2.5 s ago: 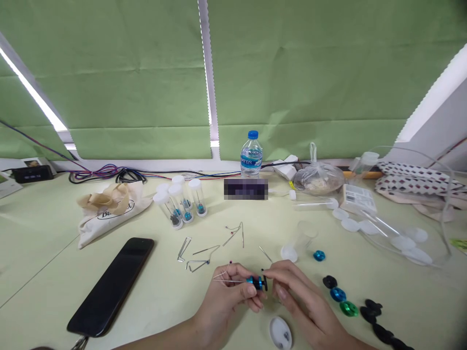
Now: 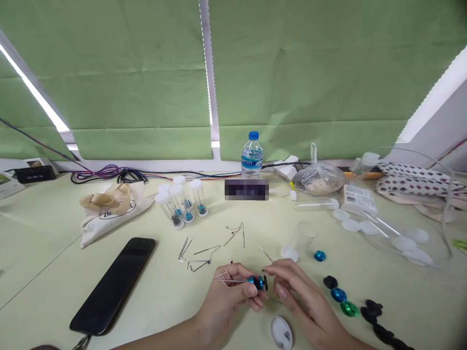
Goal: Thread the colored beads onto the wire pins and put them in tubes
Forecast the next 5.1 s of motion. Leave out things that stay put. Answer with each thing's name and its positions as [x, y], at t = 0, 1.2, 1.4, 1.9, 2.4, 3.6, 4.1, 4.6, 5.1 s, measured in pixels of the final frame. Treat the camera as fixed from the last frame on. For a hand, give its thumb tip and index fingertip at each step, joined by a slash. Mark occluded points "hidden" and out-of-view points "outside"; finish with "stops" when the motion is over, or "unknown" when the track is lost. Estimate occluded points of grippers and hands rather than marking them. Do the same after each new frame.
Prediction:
blue bead assembly with black base: [258, 283] [259, 284] [262, 289] [264, 295] [265, 303] [193, 226] stops
L-shaped metal hex key: [230, 280] [231, 281] [233, 284] [232, 291] [231, 299] [277, 279] [287, 305] stops
left hand: [261, 286]/[253, 281] [262, 289]/[255, 284] [266, 295]/[257, 290] [270, 307]/[259, 295] [270, 314]/[260, 303] [198, 228]/[195, 220] [203, 235]/[203, 237] outside/[272, 281] [257, 317]/[257, 310]
right hand: [282, 287]/[265, 276] [283, 289]/[267, 280] [277, 302]/[266, 289] [275, 298]/[271, 297] [275, 303]/[271, 311] [286, 296]/[273, 294] [315, 284]/[298, 280] [339, 277]/[321, 268] [331, 246]/[328, 247]

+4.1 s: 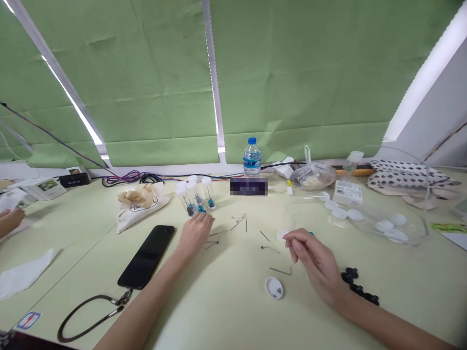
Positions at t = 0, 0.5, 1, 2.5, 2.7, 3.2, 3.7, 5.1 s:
L-shaped metal hex key: [281, 271] [281, 271] [281, 271] [280, 271] [280, 271] [284, 263] [278, 284] [276, 281]
white cap holding small screws: [274, 288] [274, 288] [274, 288] [274, 288] [274, 288] [274, 288] [267, 282] [267, 282]
left hand: [213, 220]/[213, 223] [266, 296]/[268, 252] [256, 275]/[257, 271] [258, 287]/[246, 284] [259, 289]/[246, 284] [284, 308]/[275, 276] [264, 291]/[272, 278] [267, 291]/[274, 275]
right hand: [296, 243]/[285, 243] [313, 238]/[302, 234] [315, 225]/[315, 228] [297, 269]/[290, 275] [307, 275]/[290, 275] [292, 275]/[290, 283] [291, 284]/[285, 290] [299, 288]/[280, 282]

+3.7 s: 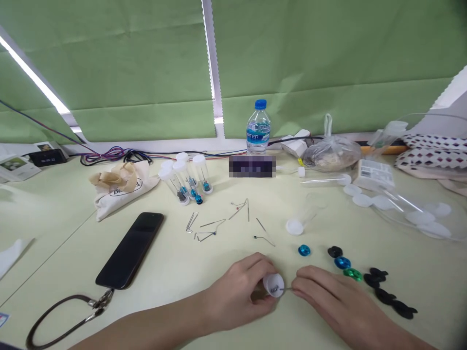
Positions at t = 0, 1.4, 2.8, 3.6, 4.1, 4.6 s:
L-shaped metal hex key: [287, 289] [285, 287] [290, 281] [288, 273] [286, 272] [278, 275]
white cap holding small screws: [274, 285] [273, 285] [266, 274] [266, 302] [266, 304] [267, 305]
left hand: [271, 298]/[281, 285] [275, 300]/[283, 280] [268, 291]/[271, 269] [271, 337]/[267, 297] [270, 343]/[268, 296] [269, 274]/[274, 276]
right hand: [305, 291]/[295, 295] [315, 298]/[290, 288] [295, 278]/[296, 289] [297, 272]/[302, 288] [303, 278]/[295, 283] [292, 276]/[289, 287]

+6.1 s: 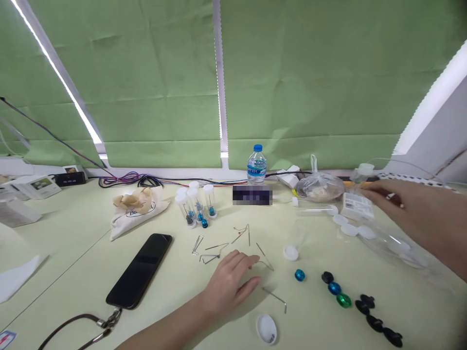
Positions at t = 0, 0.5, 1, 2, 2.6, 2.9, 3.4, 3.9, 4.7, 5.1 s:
L-shaped metal hex key: [276, 297] [276, 297] [276, 297] [276, 297] [273, 295] [274, 292] [275, 284] [269, 292] [264, 289] [264, 290]
empty white cap: [350, 229] [341, 224] [288, 258] [277, 275] stops
left hand: [258, 279]/[261, 263] [232, 249]/[236, 236] [222, 246]/[228, 243] [263, 267]/[269, 265] [252, 258]/[256, 262] [256, 271]/[260, 273] [268, 309]/[265, 315] [269, 304]/[262, 299] [258, 284]/[254, 278] [261, 288]/[255, 285]
right hand: [357, 197]/[363, 195] [336, 219]/[340, 222] [313, 270]/[293, 270] unknown

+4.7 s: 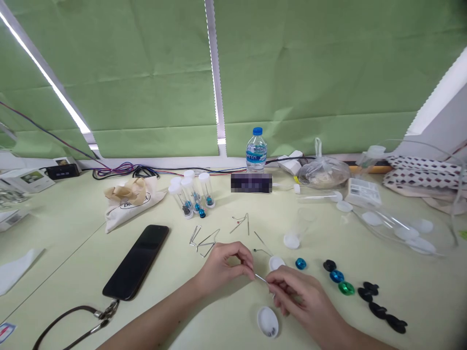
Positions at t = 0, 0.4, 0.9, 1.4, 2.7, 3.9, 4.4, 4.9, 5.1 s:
L-shaped metal hex key: [263, 280] [264, 281] [264, 283] [267, 285] [294, 296] [294, 293] [282, 269] [285, 275] [286, 286]
shiny blue bead: [301, 263] [301, 263] [301, 263] [301, 263] [301, 263] [261, 270] [254, 260] [256, 271] [256, 271]
left hand: [257, 275]/[252, 269] [260, 279]/[254, 275] [259, 278]/[257, 285] [267, 284]/[260, 283] [279, 279]/[279, 261] [267, 271]/[264, 265] [259, 267]/[257, 260] [256, 258]/[256, 252] [257, 246]/[260, 247]
right hand: [272, 285]/[268, 291] [272, 286]/[268, 295] [270, 286]/[270, 296] [266, 284]/[270, 294] [290, 302]/[294, 312] [288, 295]/[288, 305] [281, 276]/[281, 286] [284, 283]/[284, 290] [286, 288]/[286, 299]

